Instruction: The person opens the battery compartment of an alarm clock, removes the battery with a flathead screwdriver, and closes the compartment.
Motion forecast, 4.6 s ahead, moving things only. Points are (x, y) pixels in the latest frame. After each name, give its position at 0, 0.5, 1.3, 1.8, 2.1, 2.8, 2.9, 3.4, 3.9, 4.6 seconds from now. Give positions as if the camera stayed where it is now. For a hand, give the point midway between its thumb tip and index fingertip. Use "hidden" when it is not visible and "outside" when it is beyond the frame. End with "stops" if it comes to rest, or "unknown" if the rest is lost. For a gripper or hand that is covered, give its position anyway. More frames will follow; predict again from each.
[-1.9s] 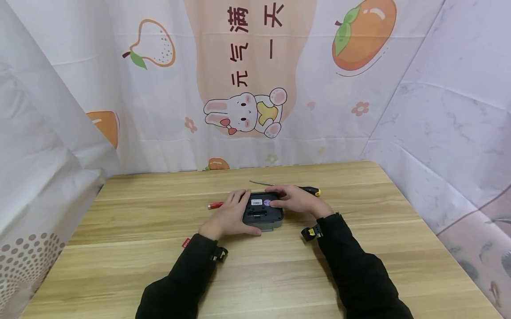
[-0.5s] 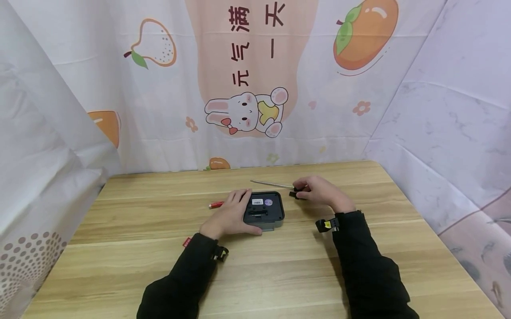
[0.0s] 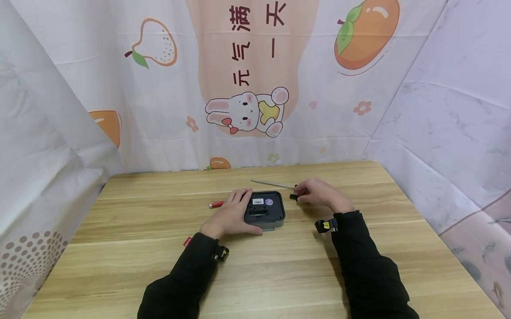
small black battery cover: (294, 197) (293, 202) (290, 201) (288, 200) (286, 195) (264, 204) (260, 207) (258, 209) stops
right hand: (301, 197) (298, 205) (295, 204) (295, 204) (295, 199) (270, 204) (267, 207) stops

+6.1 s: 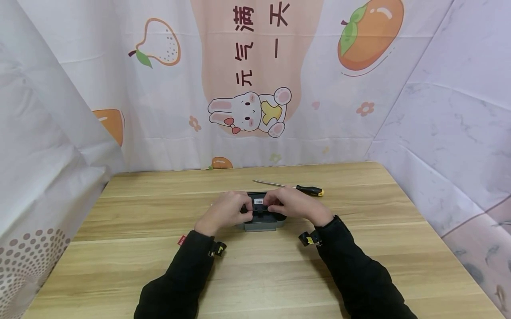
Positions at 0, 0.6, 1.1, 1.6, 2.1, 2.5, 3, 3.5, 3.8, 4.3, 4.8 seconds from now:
left hand: (253, 215) (255, 215) (256, 216) (258, 214) (258, 212) (258, 211) (258, 211) (258, 211) (258, 211) (258, 210) (259, 205)
right hand: (271, 210) (270, 210) (271, 211) (270, 211) (270, 209) (269, 208) (269, 209) (266, 208) (266, 207) (268, 207) (274, 199)

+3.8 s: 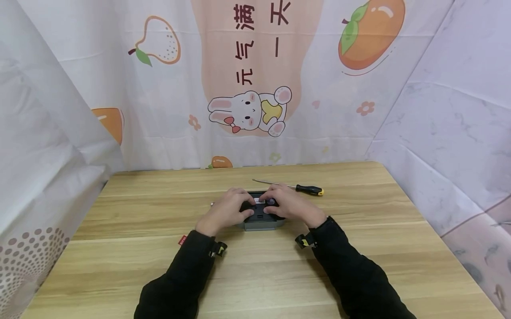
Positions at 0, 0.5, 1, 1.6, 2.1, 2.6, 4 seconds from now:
right hand: (266, 207) (268, 206) (274, 198) (275, 204) (277, 205) stops

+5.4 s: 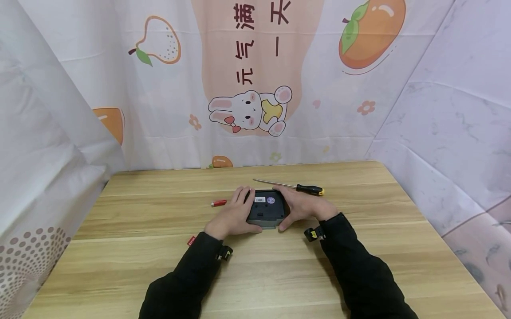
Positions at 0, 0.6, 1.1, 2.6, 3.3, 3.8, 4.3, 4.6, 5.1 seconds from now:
gray alarm clock: (267, 208) (267, 209) (267, 208) (266, 198) stops
small black battery cover: (261, 212) (261, 212) (262, 210) (258, 205) (258, 202) (258, 201) hidden hidden hidden
right hand: (279, 207) (278, 207) (280, 205) (280, 193) (278, 189) (277, 186) (278, 185) (276, 184) (278, 188)

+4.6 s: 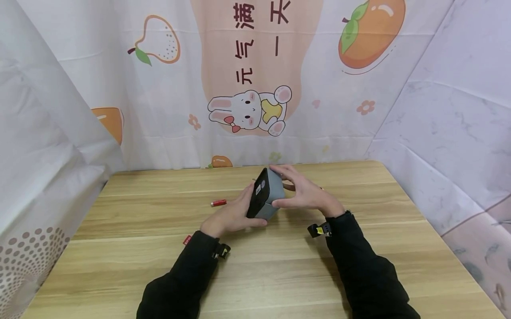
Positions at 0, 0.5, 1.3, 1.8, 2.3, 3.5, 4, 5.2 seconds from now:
right hand: (276, 184) (278, 188) (272, 197) (271, 197) (273, 196) (269, 205) (271, 203) (278, 199)

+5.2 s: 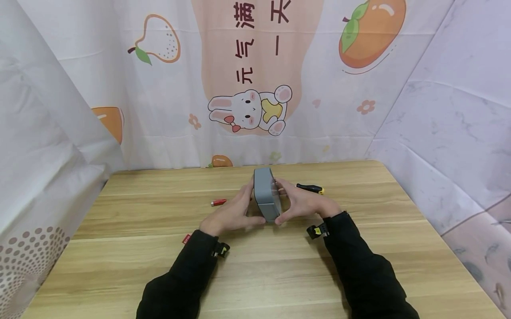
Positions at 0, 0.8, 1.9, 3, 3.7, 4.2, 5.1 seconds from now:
gray alarm clock: (267, 195) (268, 195) (267, 197) (266, 204) (264, 206) stops
left hand: (265, 197) (264, 195) (262, 195) (257, 202) (255, 208) stops

